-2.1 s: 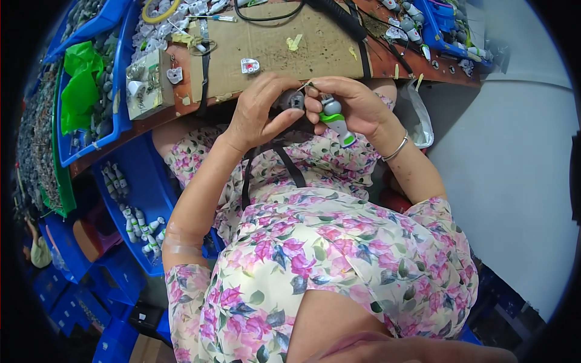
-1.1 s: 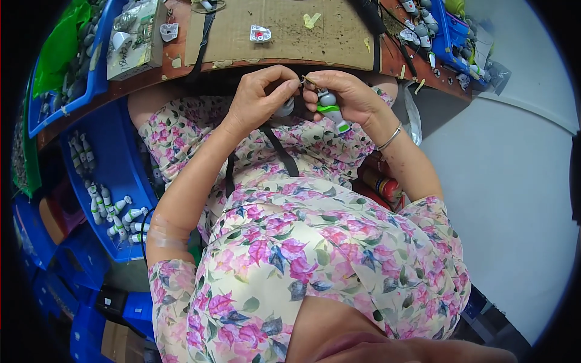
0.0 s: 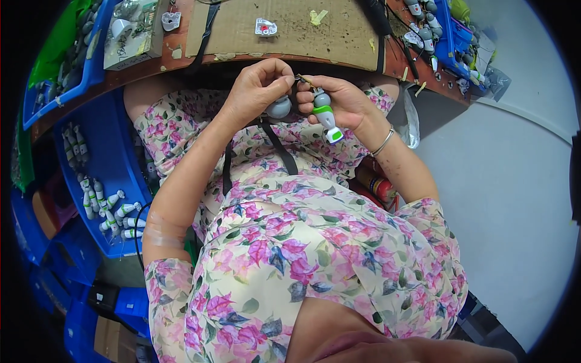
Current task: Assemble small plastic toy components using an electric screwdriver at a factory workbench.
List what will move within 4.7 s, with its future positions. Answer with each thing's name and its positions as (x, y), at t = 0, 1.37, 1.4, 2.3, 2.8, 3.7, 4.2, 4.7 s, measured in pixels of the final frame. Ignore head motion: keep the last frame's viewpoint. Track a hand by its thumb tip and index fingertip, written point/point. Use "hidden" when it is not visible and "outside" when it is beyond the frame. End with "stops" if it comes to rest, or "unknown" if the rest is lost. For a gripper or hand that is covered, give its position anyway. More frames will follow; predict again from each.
white and green toy limb: (325, 115) (321, 96) (322, 97) (319, 90) (318, 90) (321, 90) (336, 113) (332, 100)
gray ball joint with wire: (279, 107) (271, 93) (272, 93) (273, 99) (271, 98) (275, 95) (276, 70) (276, 73)
left hand: (291, 80)/(291, 81) (284, 62)/(286, 66) (284, 63)/(286, 66) (287, 68)/(286, 71) (284, 67)/(285, 72) (290, 79)/(290, 62) (287, 60)/(292, 59) (284, 58)/(293, 60)
right hand: (310, 75)/(299, 85) (302, 57)/(298, 73) (303, 58)/(299, 73) (300, 63)/(297, 75) (299, 62)/(297, 75) (302, 68)/(304, 72) (312, 85)/(309, 100) (308, 96)/(308, 101)

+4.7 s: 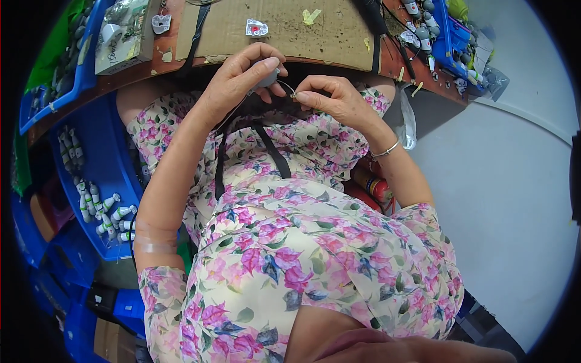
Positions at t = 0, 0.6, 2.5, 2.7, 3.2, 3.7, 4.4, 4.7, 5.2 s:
white and green toy limb: (322, 101) (317, 86) (296, 65) (308, 67) (288, 33) (284, 33) (293, 36) (299, 36) (302, 42)
gray ball joint with wire: (266, 75) (269, 114) (261, 98) (255, 88) (242, 54) (241, 54) (253, 60) (269, 58) (255, 60)
left hand: (273, 60)/(282, 62) (281, 81)/(282, 86) (262, 63)/(264, 62) (256, 54)/(259, 53) (245, 27)/(243, 31) (245, 28)/(240, 34) (247, 35)/(243, 31) (252, 34)/(249, 26) (248, 29)/(249, 35)
right hand: (299, 97)/(299, 102) (292, 87)/(301, 77) (272, 65)/(278, 58) (270, 46)/(273, 53) (257, 25)/(261, 26) (255, 29)/(260, 26) (254, 32)/(266, 29) (261, 33)/(271, 31) (259, 20)/(261, 29)

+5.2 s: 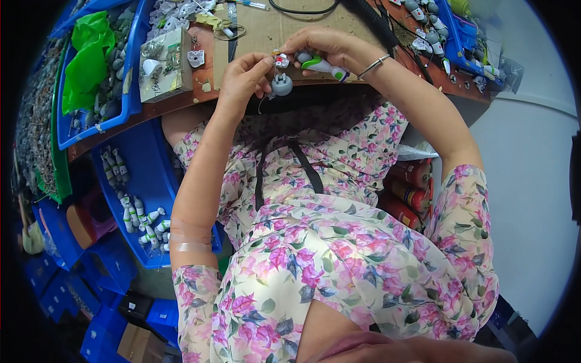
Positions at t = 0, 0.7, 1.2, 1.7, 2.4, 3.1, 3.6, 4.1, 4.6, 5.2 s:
white and green toy limb: (320, 64) (324, 65) (319, 67) (309, 62) (314, 85) (305, 87) (307, 73) (308, 60) (300, 52) (285, 56)
gray ball joint with wire: (281, 85) (286, 87) (285, 95) (288, 95) (284, 87) (275, 84) (269, 87) (270, 89) (270, 92) (253, 102)
small white plastic housing with red insert: (281, 61) (287, 62) (279, 62) (281, 62) (277, 55) (276, 52) (273, 54) (277, 57) (280, 62) (271, 73)
left hand: (270, 59)/(273, 63) (266, 63)/(266, 63) (276, 73)/(269, 55) (278, 71)/(273, 57) (277, 67)/(273, 49) (274, 56)/(275, 55) (270, 56)/(273, 56) (274, 58)/(280, 55) (277, 64)/(282, 59) (275, 50)/(276, 55)
right hand: (279, 50)/(283, 57) (286, 55)/(290, 59) (284, 63)/(291, 65) (285, 60)/(297, 59) (281, 59)/(286, 60) (288, 52)/(283, 60) (297, 86)/(300, 63) (315, 69)/(308, 46) (312, 59)/(295, 43) (297, 60)/(287, 47)

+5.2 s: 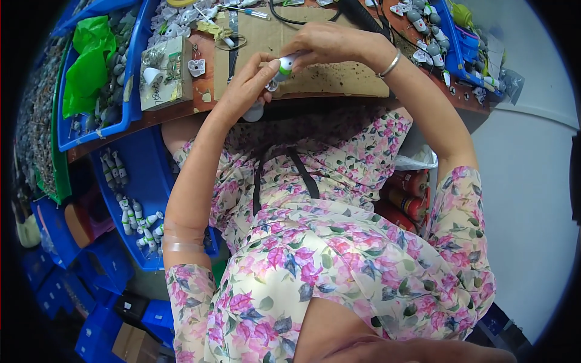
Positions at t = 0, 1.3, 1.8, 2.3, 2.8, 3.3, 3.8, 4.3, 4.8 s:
white and green toy limb: (285, 66) (225, 61) (258, 81) (283, 74) (284, 74) (284, 74) (260, 46) (260, 47) (256, 38)
gray ball joint with wire: (253, 112) (242, 114) hidden hidden hidden hidden (269, 102) (269, 102) (273, 93)
small white plastic housing with red insert: (271, 85) (231, 93) hidden hidden hidden hidden (266, 74) (265, 73) (266, 63)
black electric screwdriver: (360, 15) outside outside outside (344, 1) (340, 3) (395, 6) (370, 2) (319, 58)
left hand: (275, 61)/(277, 65) (223, 75)/(232, 71) (258, 96)/(255, 74) (282, 86)/(282, 65) (284, 87)/(281, 64) (283, 86)/(279, 64) (259, 49)/(267, 51) (253, 50)/(266, 52) (252, 41)/(263, 43)
right hand: (296, 71)/(288, 57) outside outside outside outside outside outside (376, 7)/outside (305, 52)/(310, 28)

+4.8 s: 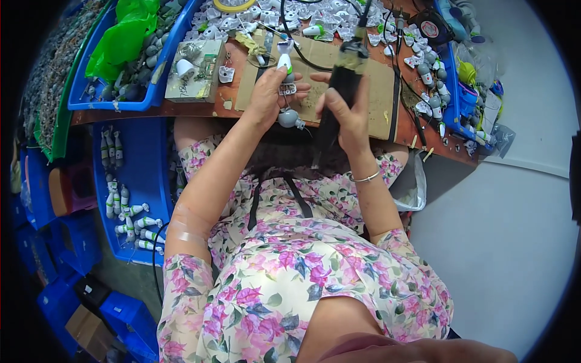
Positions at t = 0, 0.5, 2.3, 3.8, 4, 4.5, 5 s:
black electric screwdriver: (340, 95) (323, 101) (365, 73) (369, 61) (366, 59) (382, 69) (373, 69)
right hand: (331, 88)/(337, 68) (308, 100)/(317, 80) (355, 93)/(361, 41) (349, 76)/(357, 35) (348, 74)/(356, 32) (370, 84)/(372, 37) (338, 87)/(345, 44)

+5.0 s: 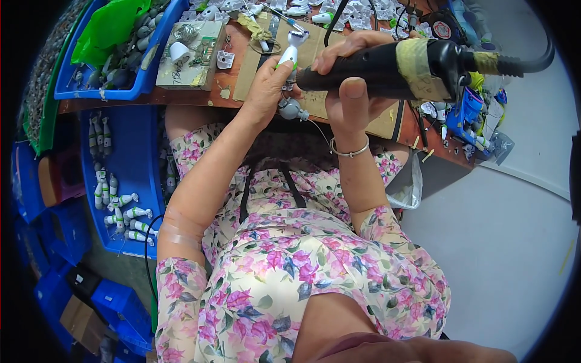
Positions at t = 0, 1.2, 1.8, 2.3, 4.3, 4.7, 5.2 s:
white and green toy limb: (290, 56) (286, 57) (291, 53) (290, 53) (266, 43) (256, 48) (276, 61)
gray ball joint with wire: (290, 109) (285, 109) (289, 109) (289, 107) (282, 94) (294, 86) (294, 97)
small white plastic housing with red insert: (288, 85) (285, 85) (290, 83) (288, 82) (279, 68) (276, 70) (287, 87)
black electric screwdriver: (386, 71) (389, 70) (403, 78) (384, 84) (384, 54) stops
left hand: (290, 59)/(294, 63) (286, 60)/(291, 62) (291, 56)/(297, 60) (289, 56)/(294, 60) (263, 50)/(275, 48) (261, 57)/(264, 42) (282, 73)/(281, 56)
right hand: (352, 86)/(357, 41) (374, 79)/(373, 39) (384, 99)/(383, 43) (364, 113)/(339, 53) (307, 70)/(306, 56) (297, 91)/(298, 82) (298, 96)/(289, 93)

